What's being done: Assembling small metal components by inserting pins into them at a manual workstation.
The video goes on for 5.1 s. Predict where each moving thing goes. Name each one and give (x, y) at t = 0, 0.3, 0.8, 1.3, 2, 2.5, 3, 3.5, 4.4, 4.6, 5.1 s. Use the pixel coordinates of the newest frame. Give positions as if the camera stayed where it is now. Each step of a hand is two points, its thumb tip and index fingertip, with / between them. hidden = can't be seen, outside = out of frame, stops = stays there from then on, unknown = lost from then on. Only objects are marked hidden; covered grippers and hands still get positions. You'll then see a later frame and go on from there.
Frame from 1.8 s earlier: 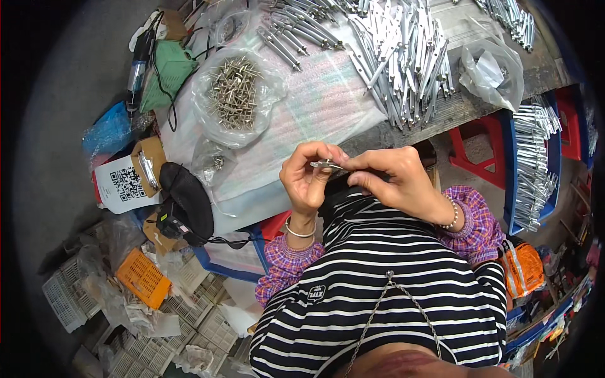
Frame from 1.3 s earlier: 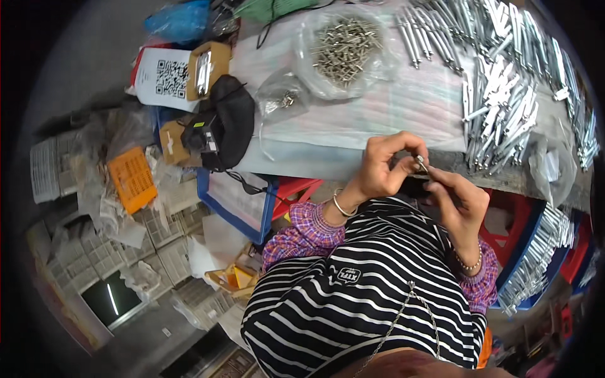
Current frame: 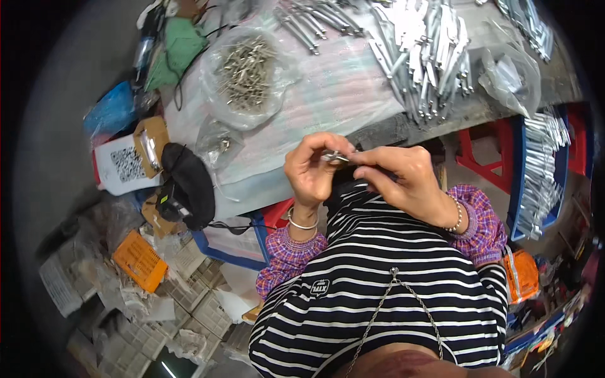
threaded metal pin with center wheel: (337, 157) (352, 156) (363, 151) (349, 146) (366, 137) (348, 143) (366, 144) (382, 145) hidden hidden hidden
flat silver metal bar: (328, 157) (348, 153) (366, 146) (346, 142) (356, 140) (332, 132) (363, 126) (384, 126) (379, 150) (387, 160) (380, 161)
left hand: (338, 152)/(337, 145) (347, 151)/(347, 145) (352, 154)/(355, 146) (340, 142)/(341, 132) (350, 142)/(350, 133) (334, 135)/(329, 129) (367, 127)/(368, 124) (389, 127)/(388, 125) (385, 152)/(388, 144) (394, 161)/(397, 153) (377, 163)/(380, 148)
right hand: (363, 171)/(355, 157) (373, 169)/(364, 157) (385, 169)/(361, 153) (361, 149)/(355, 143) (366, 145)/(358, 136) (423, 128)/(416, 117) (516, 106)/(514, 92) (500, 87)/(502, 86) (520, 84)/(520, 75) (531, 95)/(530, 86) (390, 150)/(385, 137)

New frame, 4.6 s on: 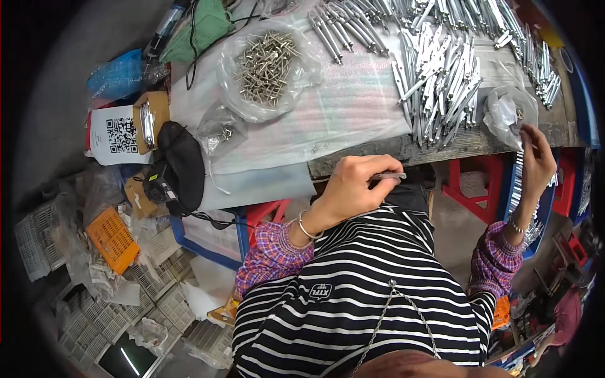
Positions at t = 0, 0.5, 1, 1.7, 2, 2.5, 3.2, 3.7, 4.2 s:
threaded metal pin with center wheel: hidden hidden (327, 182) (287, 170) (288, 170) (291, 163) (303, 155) (311, 149) (329, 159)
flat silver metal bar: (388, 176) (382, 176) (326, 167) (270, 150) (272, 150) (278, 143) (292, 133) (302, 126) (319, 132)
small metal barrel nut: hidden hidden hidden hidden hidden hidden hidden (324, 130) (342, 139)
left hand: (393, 178)/(397, 171) (378, 178)/(384, 163) (326, 171)/(328, 165) (286, 149)/(286, 138) (288, 148)/(288, 138) (293, 141)/(293, 132) (289, 116)/(290, 107) (316, 124)/(316, 113) (337, 137)/(337, 127)
right hand: (527, 133)/(527, 126) (392, 167)/(389, 155) (355, 164)/(355, 158) (328, 158)/(332, 155) (326, 159)/(330, 155) (321, 154)/(324, 149) (337, 141)/(334, 140) (370, 147)/(364, 143) (371, 146)/(365, 140)

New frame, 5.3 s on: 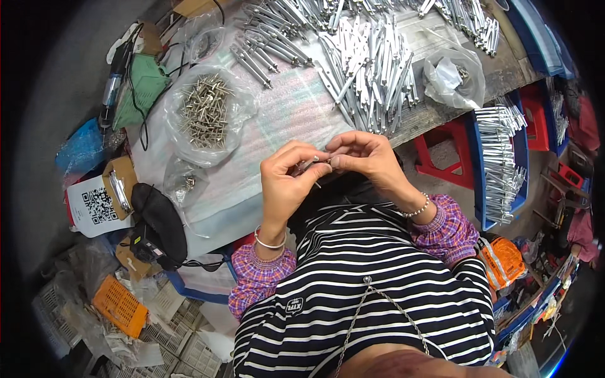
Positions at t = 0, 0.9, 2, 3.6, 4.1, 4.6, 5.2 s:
threaded metal pin with center wheel: (314, 181) (305, 177) (297, 175) (328, 171) hidden hidden hidden
flat silver metal bar: (306, 164) (292, 159) (282, 157) (313, 151) (316, 162) (325, 166) (327, 171)
flat silver metal bar: hidden hidden (400, 76) (356, 161) (347, 167) (348, 171) (348, 174)
small metal barrel nut: (328, 162) (309, 158) (299, 157) (331, 151) (336, 157) (337, 161) (339, 169)
left hand: (326, 166)/(324, 156) (309, 158)/(306, 158) (301, 157)/(299, 154) (330, 153)/(328, 149) (334, 158)/(330, 152) (334, 162)/(334, 157) (328, 169)/(332, 162)
right hand: (336, 160)/(331, 148) (355, 125)/(348, 113) (410, 82)/(407, 67) (361, 154)/(346, 150) (354, 158)/(339, 158) (353, 162)/(343, 164) (350, 166)/(342, 167)

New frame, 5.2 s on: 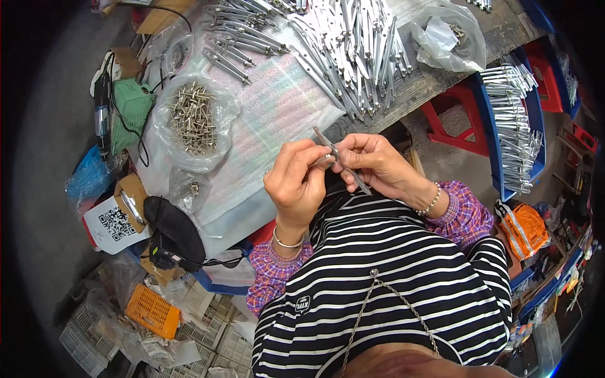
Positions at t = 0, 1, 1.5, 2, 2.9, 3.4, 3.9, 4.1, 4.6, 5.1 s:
flat silver metal bar: (319, 162) (303, 160) (301, 160) (298, 163) (302, 168) (299, 160) (302, 166) (301, 167) (302, 164) (304, 162)
flat silver metal bar: (342, 161) (336, 167) (335, 170) (334, 172) (336, 179) (334, 169) (333, 174) (332, 178) (339, 174) (346, 164)
small metal barrel nut: (331, 157) (326, 160) (323, 165) (321, 165) (325, 171) (323, 160) (322, 172) (324, 175) (331, 167) (340, 156)
left hand: (321, 158)/(321, 152) (325, 163)/(308, 140) (324, 170)/(316, 153) (320, 169)/(315, 150) (324, 176)/(319, 160) (320, 162)/(315, 149) (324, 169)/(320, 159) (325, 173)/(321, 163) (328, 167)/(322, 158) (325, 159)/(322, 147)

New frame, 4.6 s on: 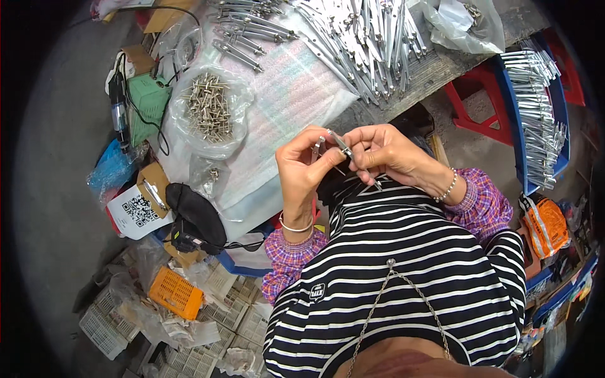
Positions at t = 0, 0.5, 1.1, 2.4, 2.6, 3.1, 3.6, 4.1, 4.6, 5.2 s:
threaded metal pin with center wheel: (337, 168) (338, 158) (349, 139) (345, 136) (346, 136) (345, 137) (342, 138) (348, 144) (366, 122) (367, 131)
flat silver metal bar: (317, 148) (319, 146) (331, 143) (332, 147) (333, 148) (327, 144) (319, 142) (325, 148) (350, 135) (353, 137)
flat silver metal bar: (354, 159) (361, 148) (369, 141) (366, 135) (366, 135) (363, 130) (351, 132) (351, 142) (375, 127) (374, 131)
small metal barrel nut: (346, 152) (355, 140) (369, 132) hidden hidden hidden hidden hidden hidden hidden
left hand: (342, 151)/(336, 143) (340, 143)/(336, 132) (344, 144)/(340, 130) (340, 139)/(336, 130) (340, 139)/(337, 130) (343, 138)/(340, 130) (336, 139)/(333, 133) (339, 147)/(338, 141) (352, 131)/(345, 115) (353, 138)/(348, 128)
right hand: (354, 159)/(345, 151) (359, 151)/(348, 141) (365, 138)/(360, 127) (364, 139)/(364, 126) (364, 138)/(365, 125) (365, 134)/(364, 123) (362, 138)/(358, 126) (355, 149)/(356, 143) (373, 126)/(372, 117) (368, 137)/(363, 124)

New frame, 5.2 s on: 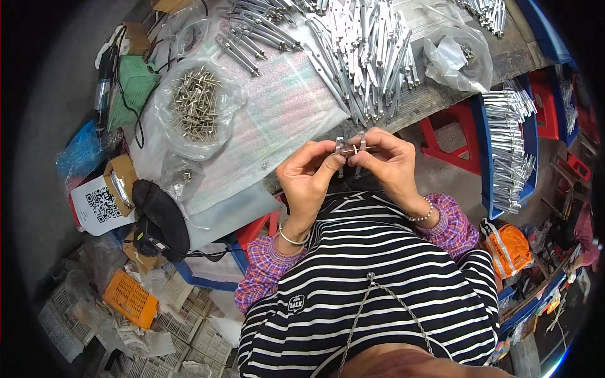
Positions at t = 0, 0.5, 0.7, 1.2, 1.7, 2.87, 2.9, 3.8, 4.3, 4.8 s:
threaded metal pin with center wheel: (354, 150) (352, 144) (351, 150) (344, 149) (346, 144) (338, 147) (338, 147) (349, 146) (346, 143) (344, 150)
flat silver metal bar: (361, 151) (360, 152) (359, 153) (352, 155) (353, 150) (348, 150) (348, 150) (355, 151) (353, 152) (350, 155)

